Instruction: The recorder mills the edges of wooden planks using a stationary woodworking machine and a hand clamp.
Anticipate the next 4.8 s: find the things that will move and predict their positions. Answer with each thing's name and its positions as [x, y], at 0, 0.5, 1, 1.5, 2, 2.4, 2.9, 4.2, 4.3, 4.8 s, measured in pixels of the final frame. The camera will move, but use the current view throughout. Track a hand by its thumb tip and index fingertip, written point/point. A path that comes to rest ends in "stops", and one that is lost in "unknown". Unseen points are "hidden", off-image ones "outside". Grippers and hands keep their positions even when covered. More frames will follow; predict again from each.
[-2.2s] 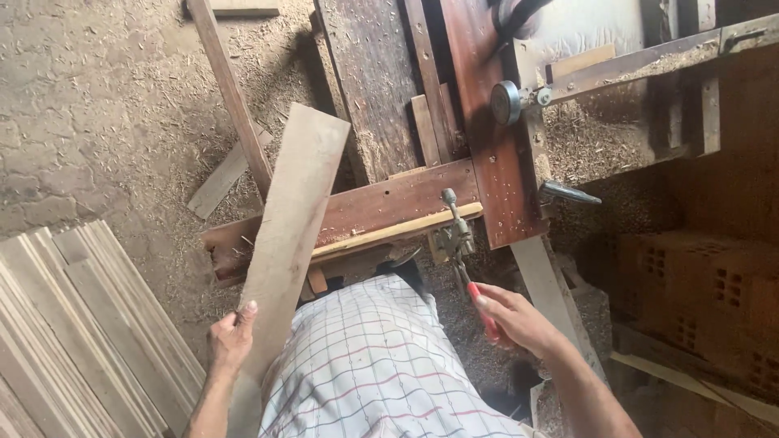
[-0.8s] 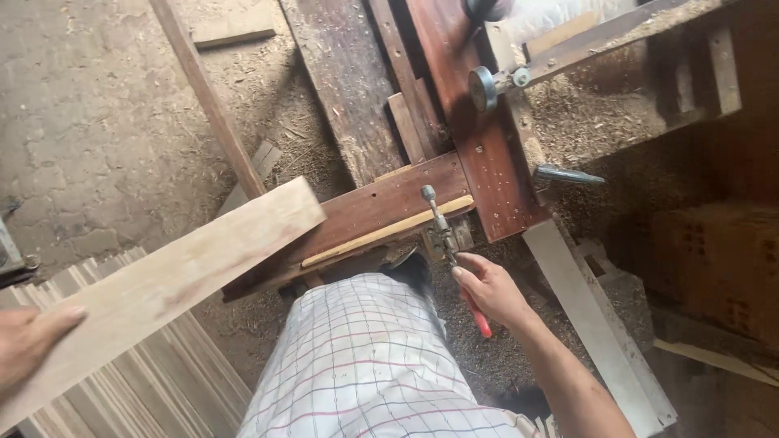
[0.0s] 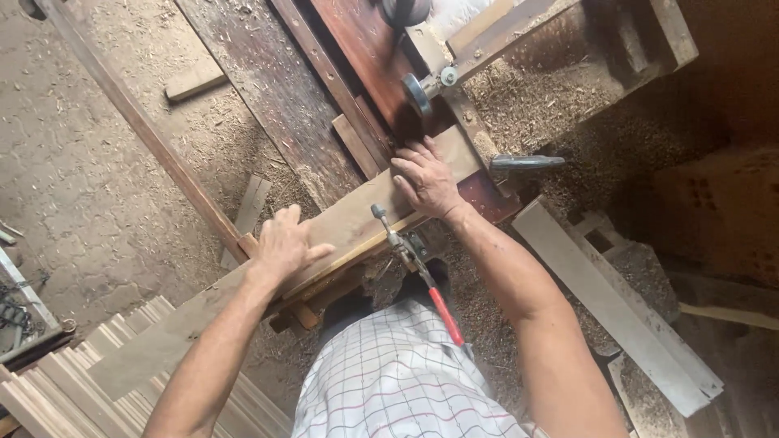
long pale wooden plank: [282, 259] [281, 263] [272, 273] [254, 292] [268, 270] [241, 227] [233, 193] [224, 158] [225, 158] [222, 152]
toggle clamp with red handle: [416, 263] [416, 263] [412, 253] [418, 255] [412, 244] [386, 200] [372, 172] [358, 145] stops
reddish wooden sliding sled with pale fence: [344, 260] [344, 260] [344, 260] [344, 260] [327, 260] [299, 228] [292, 209] [278, 192] [279, 191] [272, 189]
left hand: [332, 247]/[296, 249] [363, 265]/[345, 236] [365, 268]/[349, 237] [366, 271]/[351, 239] [335, 280]/[316, 241] [308, 241]/[292, 213] [296, 218]/[274, 192] [291, 189]/[261, 170] [292, 188]/[261, 169] [285, 187]/[255, 166]
right hand: [396, 180]/[392, 161] [402, 183]/[398, 163] [429, 325]/[431, 279] [428, 309]/[437, 305] [403, 197]/[399, 159] [375, 155]/[371, 114] [362, 124]/[356, 81] [344, 98]/[339, 56] stops

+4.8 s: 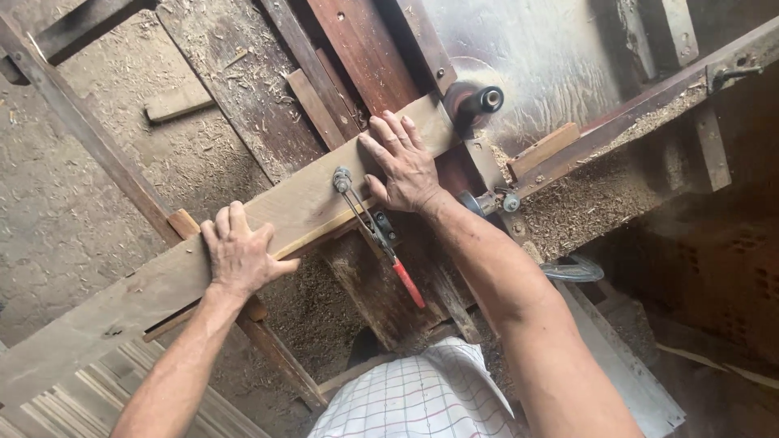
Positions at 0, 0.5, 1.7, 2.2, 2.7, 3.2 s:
long pale wooden plank: [229, 249] [219, 247] [195, 205] [168, 158] [155, 174] [188, 239]
toggle clamp with red handle: [380, 235] [378, 228] [361, 181] [355, 120] [351, 139] [417, 273]
reddish wooden sliding sled with pale fence: [280, 253] [278, 244] [259, 200] [253, 147] [251, 158] [311, 246]
left hand: [298, 268]/[264, 247] [296, 262]/[267, 239] [285, 215]/[256, 180] [269, 158]/[234, 121] [254, 159]/[203, 121] [157, 269]/[149, 299]
right hand: [368, 180]/[363, 133] [365, 173]/[360, 126] [348, 118]/[348, 71] [369, 150]/[370, 148] [375, 164]/[365, 185] [430, 313]/[431, 294]

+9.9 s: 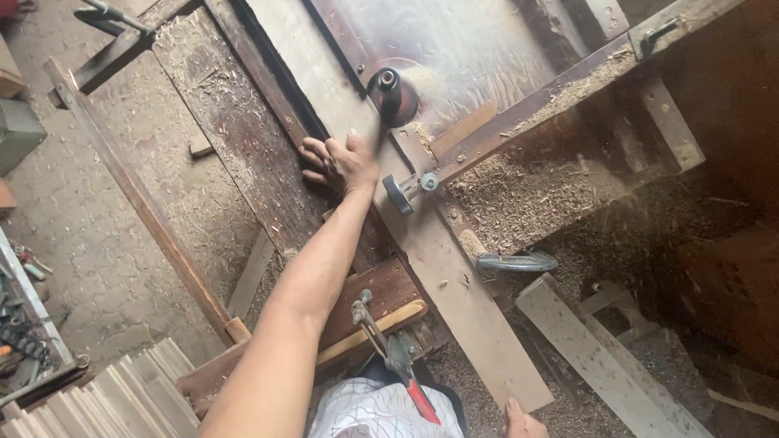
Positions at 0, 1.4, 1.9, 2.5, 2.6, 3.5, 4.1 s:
long pale wooden plank: [387, 183] [373, 132] [372, 123] [373, 127] [372, 121] [353, 98] [352, 96]
left hand: [354, 129]/[334, 142] [304, 31]/[293, 44] [346, 107]/[323, 122] [361, 116]/[336, 124] [359, 106]/[336, 116] [383, 144]/[362, 160] [374, 136]/[353, 148]
right hand: [513, 401]/[510, 423] [459, 298]/[450, 324] [443, 295]/[440, 317] [437, 276]/[437, 299] [433, 267]/[432, 290] [411, 224]/[404, 248] [400, 220]/[390, 244]

